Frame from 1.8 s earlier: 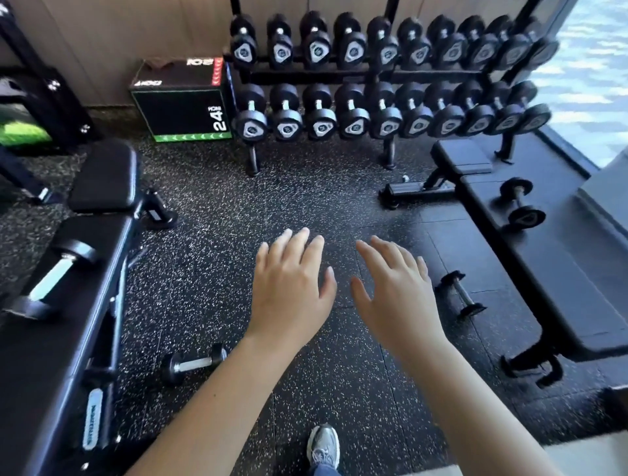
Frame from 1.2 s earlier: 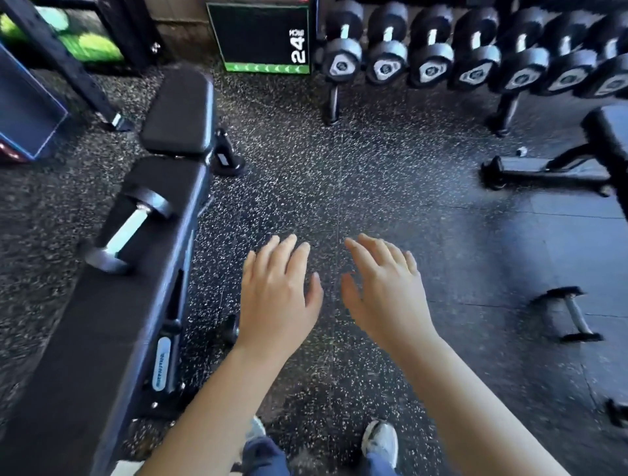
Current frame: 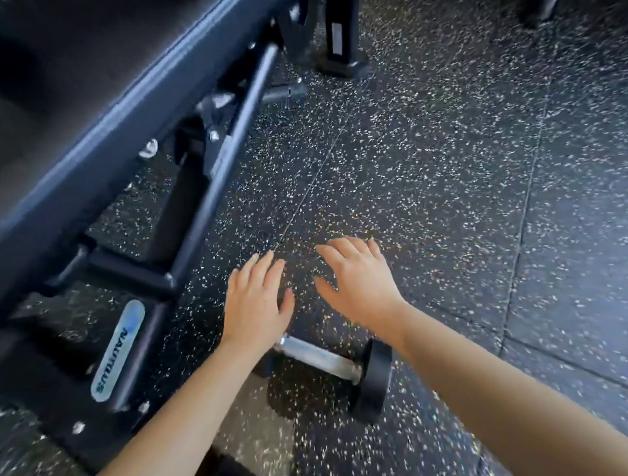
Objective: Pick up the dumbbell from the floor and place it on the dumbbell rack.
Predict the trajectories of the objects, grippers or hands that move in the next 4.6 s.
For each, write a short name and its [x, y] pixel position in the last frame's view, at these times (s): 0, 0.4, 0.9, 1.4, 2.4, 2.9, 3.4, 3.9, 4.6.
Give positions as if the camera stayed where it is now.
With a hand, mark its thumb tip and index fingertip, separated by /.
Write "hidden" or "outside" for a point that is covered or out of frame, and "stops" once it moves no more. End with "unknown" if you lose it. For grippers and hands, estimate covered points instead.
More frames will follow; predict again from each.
left hand: [287, 294]/[278, 265] [273, 319]/[261, 292] [279, 343]/[273, 314] [278, 338]/[273, 311] [279, 339]/[272, 309] [295, 307]/[306, 271] unknown
right hand: [319, 283]/[324, 254] [292, 317]/[294, 289] [298, 357]/[284, 329] [311, 362]/[282, 343] [308, 371]/[282, 365] [316, 362]/[291, 345] unknown

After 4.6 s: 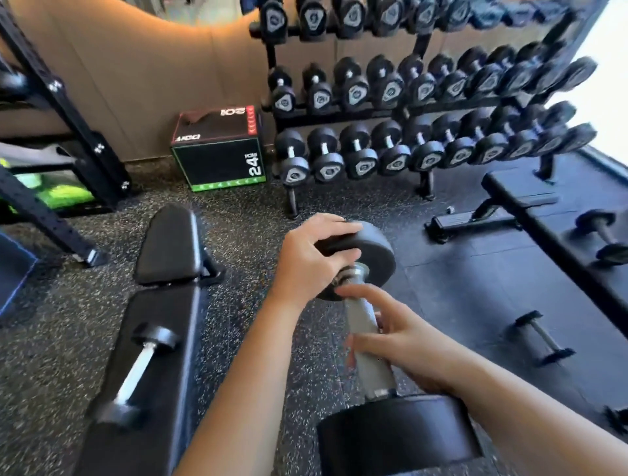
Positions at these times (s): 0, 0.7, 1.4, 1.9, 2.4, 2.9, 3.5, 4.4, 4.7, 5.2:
black dumbbell with chrome handle: [367, 339] [452, 151] [438, 86] [476, 62] [482, 43] [496, 36] [494, 27] [479, 22] [482, 20] [495, 10]
left hand: [359, 253]/[362, 220] [449, 100]/[454, 71] [448, 60]/[453, 43] [482, 41]/[487, 27] [492, 25]/[497, 12] [503, 19]/[508, 7] [500, 14]/[504, 2] [485, 9]/[488, 0] [483, 9]/outside [492, 0]/outside
right hand: [343, 342]/[330, 291] [435, 152]/[430, 120] [429, 86]/[430, 65] [467, 64]/[469, 45] [474, 44]/[478, 27] [489, 38]/[490, 24] [486, 28]/[488, 16] [473, 24]/[474, 13] [476, 24]/[475, 12] [489, 15]/[486, 4]

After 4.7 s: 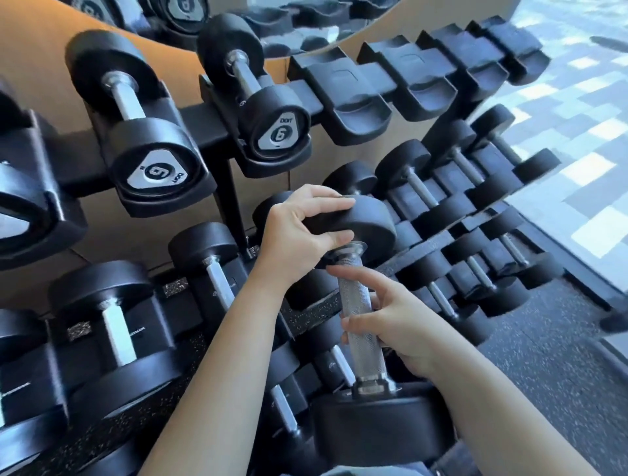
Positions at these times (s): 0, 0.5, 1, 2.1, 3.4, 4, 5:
black dumbbell with chrome handle: [360, 322] [386, 211] [387, 144] [352, 85] [341, 80] [348, 58] [347, 63]
left hand: [352, 233]/[354, 197] [374, 135]/[373, 103] [378, 75]/[377, 46] [348, 19]/outside [339, 28]/[325, 9] [376, 73]/[372, 54] [378, 81]/[370, 58]
right hand: [336, 321]/[322, 268] [377, 202]/[359, 161] [383, 129]/[366, 97] [350, 72]/[336, 43] [346, 60]/[334, 43] [378, 68]/[374, 52] [387, 85]/[383, 59]

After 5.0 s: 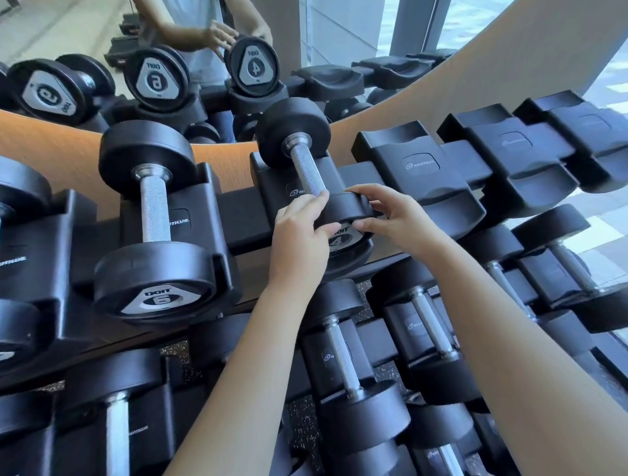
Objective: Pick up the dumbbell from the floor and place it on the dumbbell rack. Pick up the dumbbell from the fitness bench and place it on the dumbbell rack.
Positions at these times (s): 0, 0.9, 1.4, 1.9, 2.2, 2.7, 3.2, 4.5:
left hand: [332, 224]/[324, 188] [304, 301]/[298, 260] outside/[113, 470] outside outside unknown
right hand: [350, 227]/[344, 191] [349, 268]/[353, 233] outside/[187, 442] outside outside unknown

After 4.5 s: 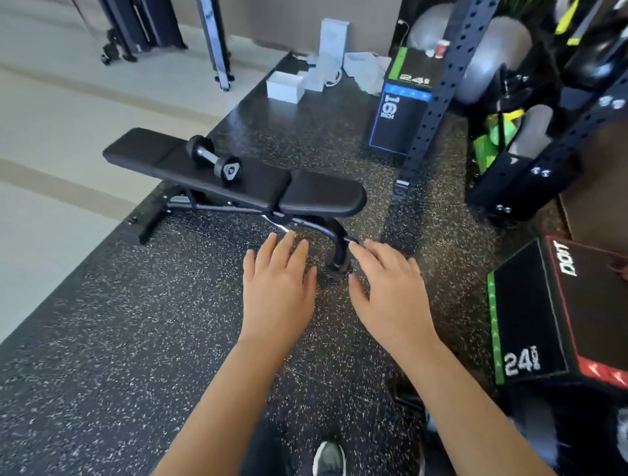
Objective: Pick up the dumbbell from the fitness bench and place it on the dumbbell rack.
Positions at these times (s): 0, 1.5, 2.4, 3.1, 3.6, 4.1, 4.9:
black dumbbell with chrome handle: [211, 158] [211, 158] [211, 158] [214, 158] [213, 158] [208, 161] [181, 74]
left hand: [308, 272]/[298, 247] [176, 103]/[174, 98] [195, 148]/[191, 139] [200, 149]/[197, 136] [199, 150]/[194, 135] [194, 150]/[193, 139] [182, 48]/[184, 35]
right hand: [352, 277]/[355, 245] [203, 107]/[203, 97] [205, 153]/[206, 146] [211, 158]/[202, 147] [211, 160]/[202, 149] [204, 158]/[195, 151] [175, 76]/[169, 55]

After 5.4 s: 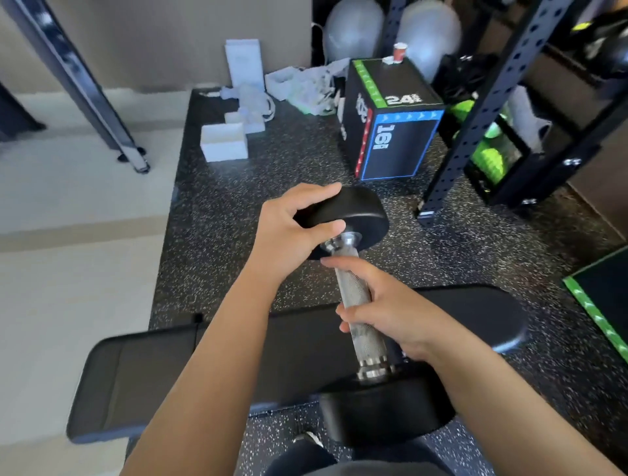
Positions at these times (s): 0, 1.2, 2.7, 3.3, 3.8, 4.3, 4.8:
black dumbbell with chrome handle: [359, 308] outside hidden hidden hidden hidden hidden
left hand: [344, 226]/[339, 181] outside unknown
right hand: [335, 309]/[314, 258] outside unknown

